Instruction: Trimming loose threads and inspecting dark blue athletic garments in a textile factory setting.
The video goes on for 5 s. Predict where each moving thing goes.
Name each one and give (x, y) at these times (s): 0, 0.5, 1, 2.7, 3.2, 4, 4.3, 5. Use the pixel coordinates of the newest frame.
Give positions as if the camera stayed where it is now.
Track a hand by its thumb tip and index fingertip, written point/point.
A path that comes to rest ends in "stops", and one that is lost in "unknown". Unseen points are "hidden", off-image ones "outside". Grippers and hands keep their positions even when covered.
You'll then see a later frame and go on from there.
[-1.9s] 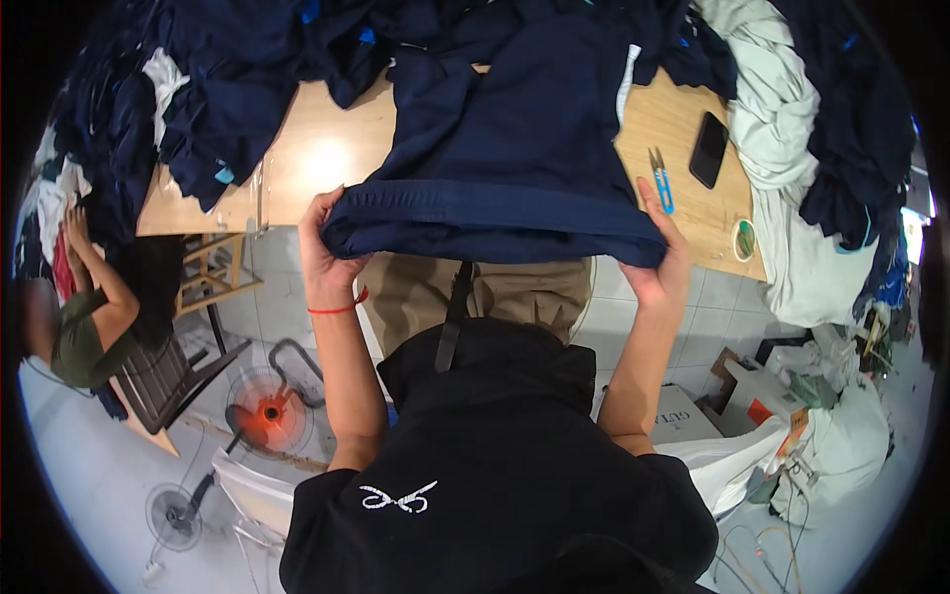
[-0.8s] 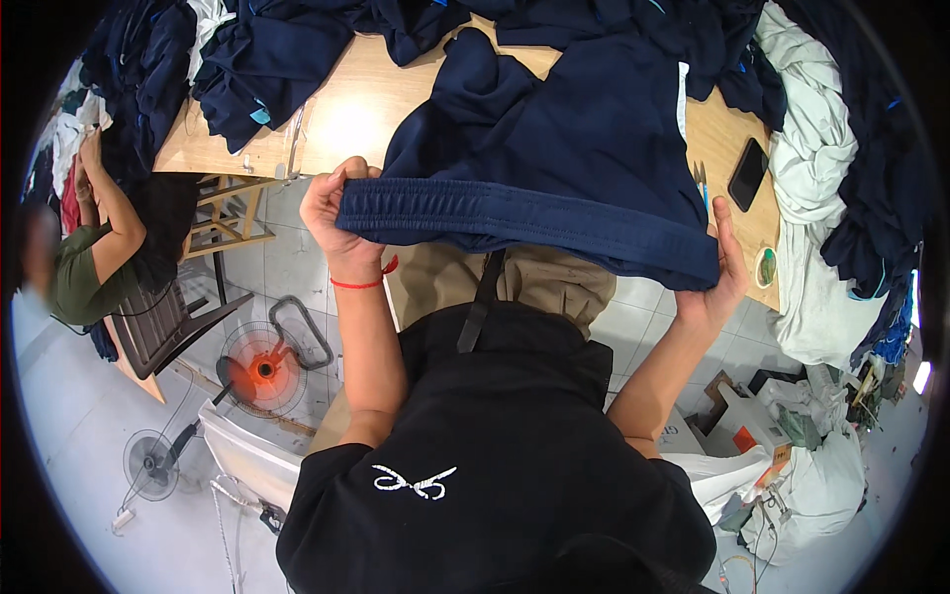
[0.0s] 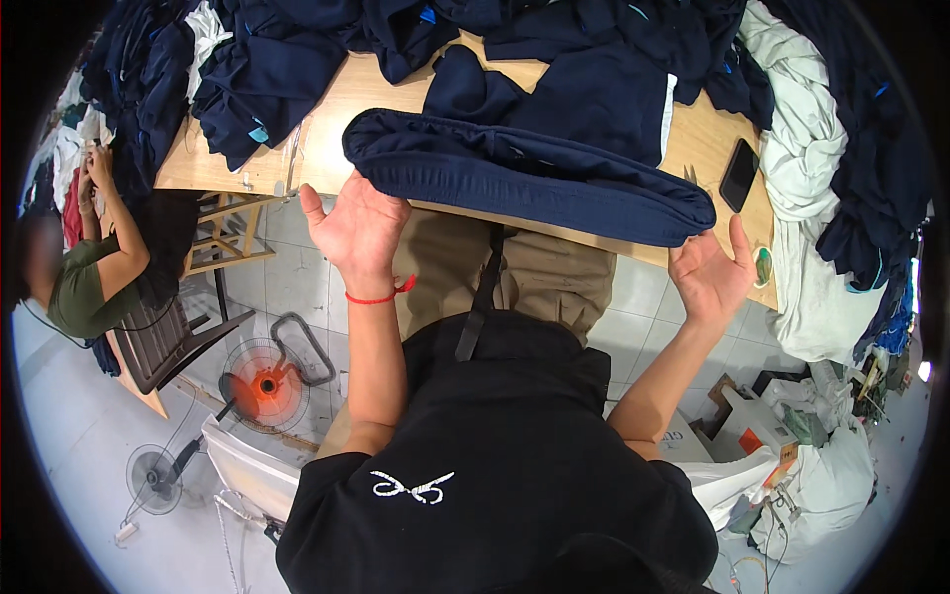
navy shorts with white trim: (542, 146) (540, 152) (534, 150) (532, 141) (504, 153) (493, 158) stops
left hand: (295, 194)/(371, 132) (291, 198)/(359, 135) (306, 201)/(360, 139) (461, 179)/(499, 157) (454, 207)/(484, 166) (498, 233)/(485, 204) (505, 246)/(481, 191) (509, 262)/(492, 190)
right hand: (734, 219)/(706, 193) (737, 221)/(711, 195) (739, 222)/(714, 198) (628, 227)/(630, 193) (539, 249)/(529, 189) (548, 264)/(542, 261) (558, 242)/(559, 218) (558, 236)/(560, 244)

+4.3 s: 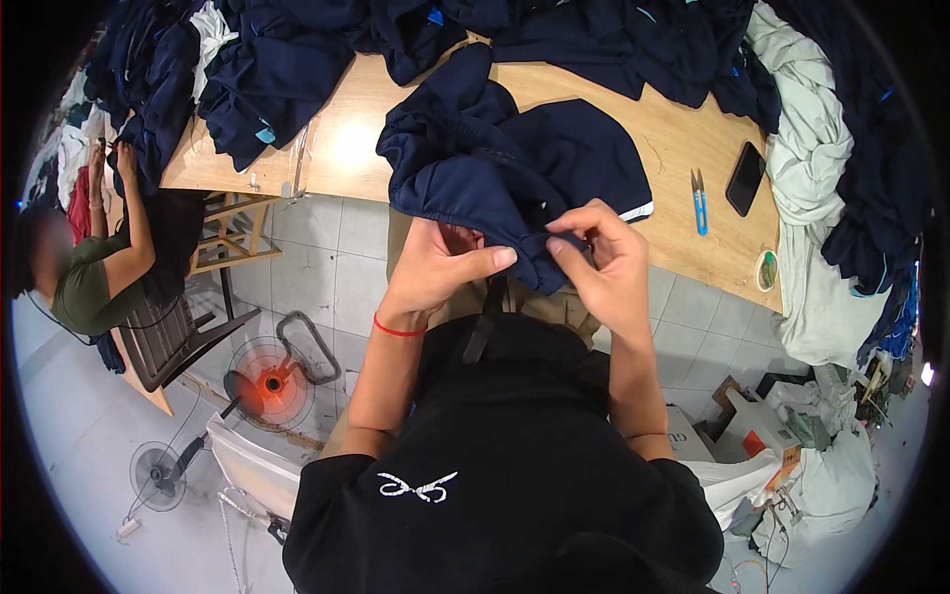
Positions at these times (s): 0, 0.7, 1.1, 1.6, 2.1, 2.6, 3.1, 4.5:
navy shorts with white trim: (502, 163) (505, 163) (514, 162) (513, 163) (515, 160) (517, 149) (516, 152) (512, 155)
blue thread snips: (699, 203) (699, 203) (699, 203) (699, 203) (699, 203) (699, 203) (699, 203) (570, 250)
left hand: (514, 250)/(491, 195) (518, 266)/(502, 194) (523, 265)/(507, 197) (526, 254)/(512, 202) (531, 249)/(520, 204) (536, 245)/(499, 202) (520, 234)/(514, 235) (511, 261)/(497, 257)
right hand: (567, 247)/(568, 223) (567, 241)/(568, 249) (570, 246)/(575, 240) (576, 237)/(572, 237) (547, 236)/(550, 225) (556, 239)/(560, 235) (609, 221)/(625, 201) (566, 257)/(575, 262)

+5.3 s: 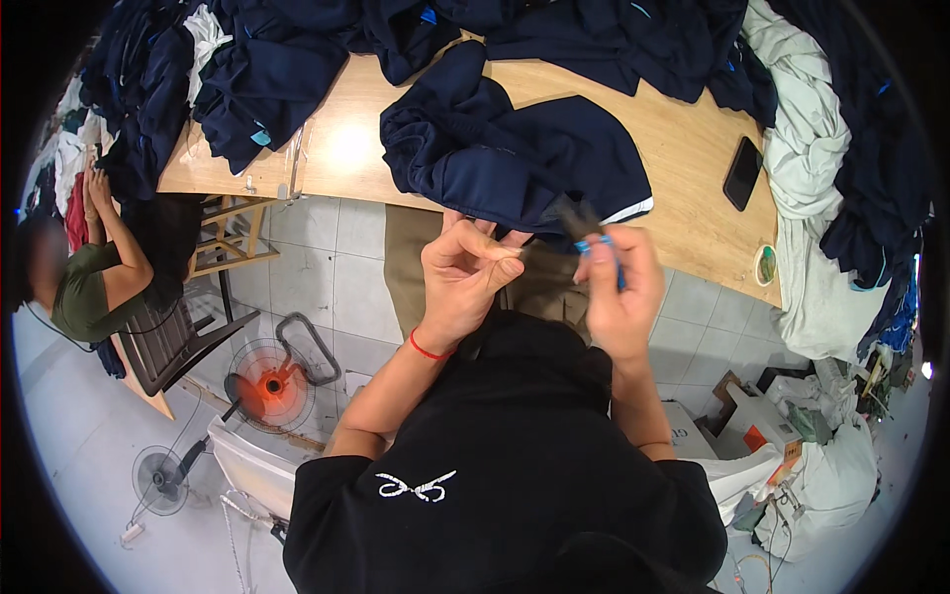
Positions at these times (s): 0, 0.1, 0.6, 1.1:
blue thread snips: (591, 239) (614, 221) (590, 239) (558, 272)
left hand: (526, 262)/(512, 258) (528, 257)/(518, 255) (341, 224)/(333, 218) (433, 156)/(404, 142)
right hand: (589, 239)/(591, 240) (604, 225)/(605, 218) (564, 245)/(570, 219) (557, 279)/(548, 258)

